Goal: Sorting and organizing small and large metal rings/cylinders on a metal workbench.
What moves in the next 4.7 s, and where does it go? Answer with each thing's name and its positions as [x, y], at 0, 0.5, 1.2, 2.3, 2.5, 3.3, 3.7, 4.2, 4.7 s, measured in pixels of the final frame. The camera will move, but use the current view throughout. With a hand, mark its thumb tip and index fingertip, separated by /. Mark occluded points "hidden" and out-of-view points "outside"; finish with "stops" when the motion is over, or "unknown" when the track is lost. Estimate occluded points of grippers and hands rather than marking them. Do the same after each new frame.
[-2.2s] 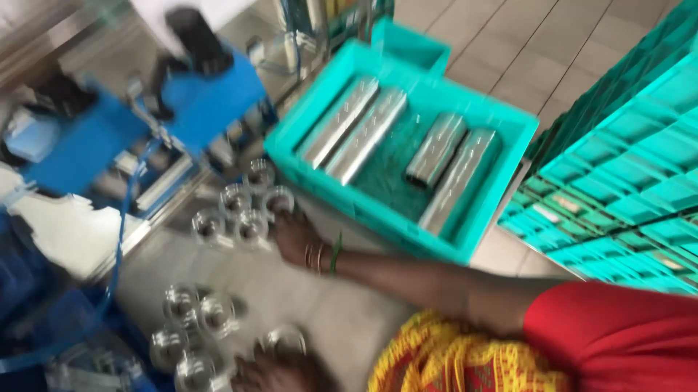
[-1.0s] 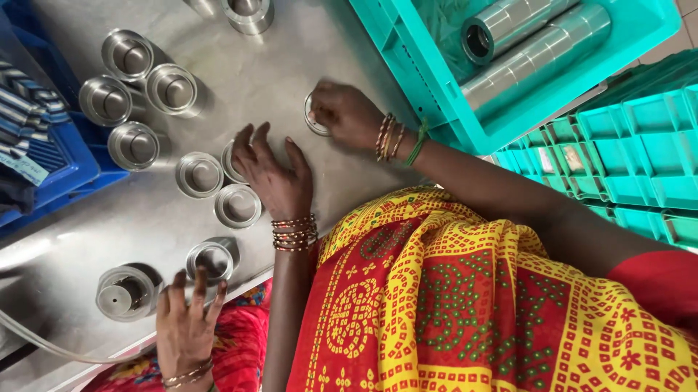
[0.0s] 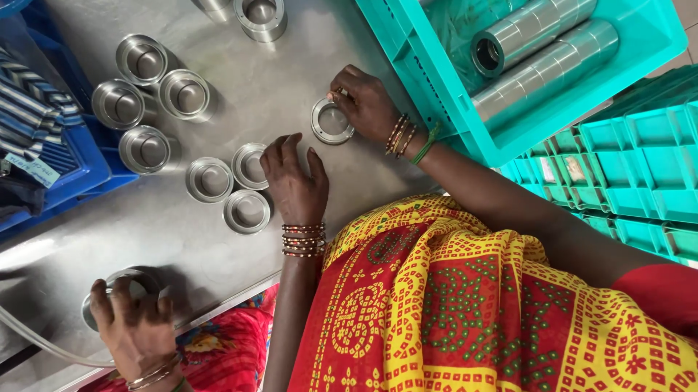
steel ring with drilled rim: [333, 120] [333, 120] [333, 131] [305, 212] stops
steel ring with drilled rim: outside outside outside outside [218, 16] [246, 118] stops
steel ring with drilled rim: hidden hidden hidden outside outside [284, 108] [299, 118] stops
steel ring with drilled rim: [261, 15] [261, 15] [261, 15] [268, 30] [270, 47] [274, 168] stops
steel ring with drilled rim: hidden hidden hidden outside outside [297, 71] [279, 81] stops
stepped steel ring: [252, 166] [252, 166] [252, 166] [252, 166] [244, 166] [220, 168] [176, 195] [184, 201] [184, 201]
stepped steel ring: [246, 211] [246, 211] [246, 211] hidden hidden [209, 209] [174, 240] [171, 263] [171, 263]
left hand: [310, 150]/[298, 134] [312, 150]/[303, 135] [338, 147]/[340, 145] [297, 63]/outside [305, 77]/[252, 15] [260, 204]/[249, 173] [237, 219]/[212, 200] [239, 212]/[221, 202] [250, 202]/[236, 193]
right hand: [329, 96]/[336, 94] [358, 117]/[356, 110] [314, 77]/[321, 74] [269, 19]/[268, 14] [275, 37]/[278, 28] [319, 133]/[321, 124] [283, 98]/[289, 95] [282, 109]/[279, 106] [253, 120]/[253, 117]

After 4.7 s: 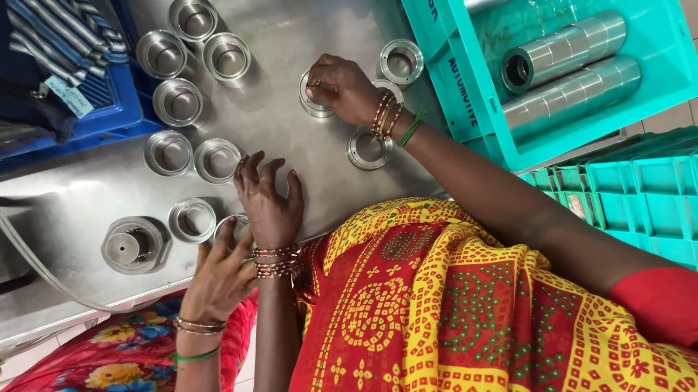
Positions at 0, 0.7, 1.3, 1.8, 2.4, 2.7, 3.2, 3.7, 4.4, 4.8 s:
steel ring with drilled rim: [317, 93] [317, 93] [326, 125] [293, 159] [291, 163] [280, 147] [262, 120] stops
steel ring with drilled rim: [386, 95] [386, 95] [386, 95] [386, 95] [386, 95] [386, 95] [396, 97] [325, 111] [203, 147] [254, 172]
left hand: [292, 173]/[281, 161] [336, 133]/[323, 115] [319, 114]/[324, 123] [280, 162]/[271, 157] [280, 157]/[256, 151] [321, 134]/[304, 121] [358, 138]/[350, 123] [262, 208]/[244, 194] [247, 130]/[209, 111] [287, 130]/[260, 112]
right hand: [310, 93]/[312, 89] [330, 59]/[336, 56] [385, 78]/[394, 78] [389, 109]/[396, 104] [395, 77]/[404, 77] [405, 78]/[412, 75] [413, 96]/[417, 94] [422, 81]/[424, 80] [395, 121]/[398, 115] [370, 134]/[375, 131]

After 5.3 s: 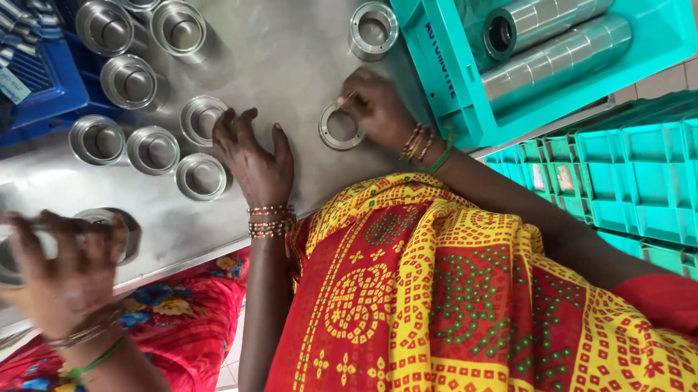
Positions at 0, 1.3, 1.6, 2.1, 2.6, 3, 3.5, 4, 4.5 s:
steel ring with drilled rim: [341, 126] [344, 121] [335, 146] [258, 144] [241, 151] [239, 162] stops
steel ring with drilled rim: [373, 28] [373, 28] [379, 34] [314, 94] [325, 96] stops
left hand: [276, 128]/[253, 111] [357, 151]/[354, 129] [334, 152]/[329, 147] [243, 144]/[220, 115] [237, 143]/[226, 122] [286, 124]/[276, 106] [347, 140]/[334, 104] [345, 138]/[334, 101] [342, 131]/[334, 103]
right hand: [338, 103]/[346, 100] [358, 131]/[363, 122] [372, 62]/[376, 58] [317, 103]/[318, 94] [307, 99]/[317, 97] [329, 66]/[333, 63] [333, 67]/[339, 63] [339, 92]/[343, 79] [340, 105]/[342, 97]

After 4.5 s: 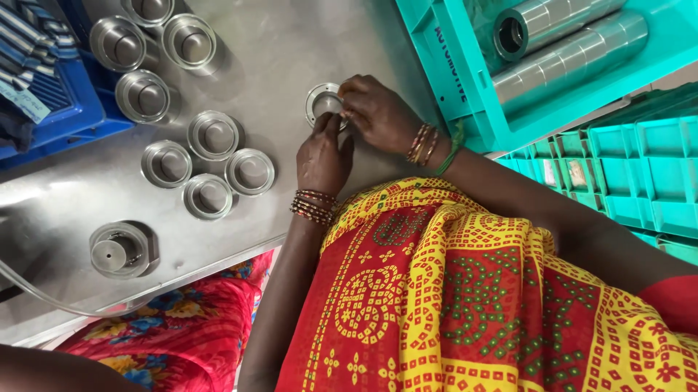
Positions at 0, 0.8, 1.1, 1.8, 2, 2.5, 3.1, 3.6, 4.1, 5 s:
steel ring with drilled rim: [326, 106] [258, 123] [214, 123] stops
steel ring with drilled rim: hidden hidden hidden outside outside [287, 93] outside stops
steel ring with drilled rim: hidden hidden hidden outside [411, 6] [294, 5] [224, 4] outside outside outside
steel ring with drilled rim: hidden hidden hidden hidden hidden [537, 31] outside outside stops
steel ring with drilled rim: hidden hidden hidden hidden hidden hidden outside outside outside [306, 57]
left hand: [347, 139]/[338, 112] [246, 114]/[223, 100] [525, 31]/[472, 14] outside [365, 22]/outside [308, 110]/[293, 81] [261, 44]/outside [282, 12]/outside [284, 28]/outside [206, 98]/[164, 66]
right hand: [343, 115]/[345, 107] [394, 170]/[393, 131] [563, 132]/[567, 80] [544, 71]/[516, 49] [532, 73]/[531, 65] [551, 48]/[519, 21] outside [325, 1]/outside [535, 44]/[540, 40] [293, 102]/[273, 85]

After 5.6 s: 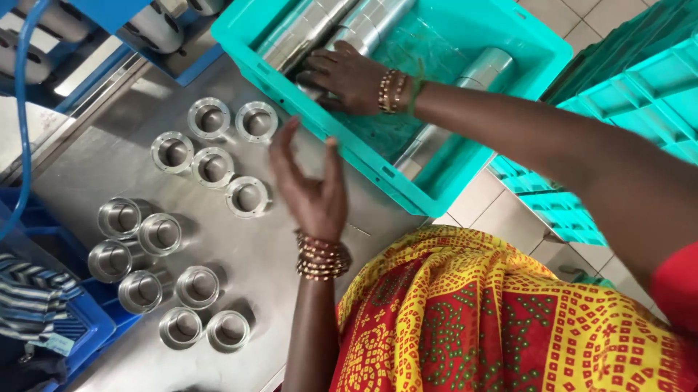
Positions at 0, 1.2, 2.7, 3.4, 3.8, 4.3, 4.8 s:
steel ring with drilled rim: hidden hidden [283, 233] [283, 233] [283, 233] [254, 241] [257, 239]
steel ring with drilled rim: hidden hidden [273, 233] [309, 222] [307, 224] [288, 231] [288, 231]
steel ring with drilled rim: hidden hidden [297, 198] [282, 140] [270, 129] [269, 122] [247, 150]
steel ring with drilled rim: hidden [380, 94] [312, 192] [316, 156] [310, 159] [302, 163] [292, 168]
left hand: [332, 142]/[294, 121] [363, 148]/[340, 122] [271, 245]/[262, 232] [297, 233]/[309, 229] [290, 234]/[305, 230] [274, 228]/[225, 241] [284, 223]/[236, 224]
right hand: [320, 104]/[301, 77] [367, 121]/[360, 85] [304, 191]/[299, 163] [318, 154]/[325, 126] [284, 164]/[264, 143] [279, 151]/[277, 122] [351, 57]/[342, 53]

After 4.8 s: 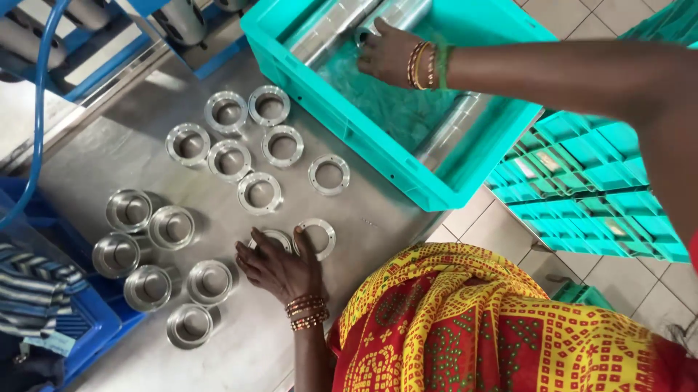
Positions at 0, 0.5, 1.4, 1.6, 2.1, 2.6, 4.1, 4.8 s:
steel ring with drilled rim: [273, 245] [243, 270] stops
short stack of steel rings: [376, 30] [382, 23] [527, 117] [424, 208] [321, 229] [315, 217] [295, 261] [295, 261]
short stack of steel rings: hidden hidden [373, 64] [272, 272] [286, 291] [275, 261] [262, 303] [262, 303]
left hand: [300, 230]/[251, 229] [287, 201]/[247, 192] [370, 50]/[381, 32] [314, 255]/[251, 196] [319, 285]/[306, 249] [307, 265]/[290, 228] [374, 87]/[307, 118] [330, 87]/[331, 102]
right hand: [375, 69]/[366, 64] [398, 52]/[388, 43] [539, 120]/[534, 86] [459, 209]/[435, 147] [342, 243]/[324, 232] [336, 235]/[322, 226] [326, 108]/[318, 65] [329, 89]/[325, 76]

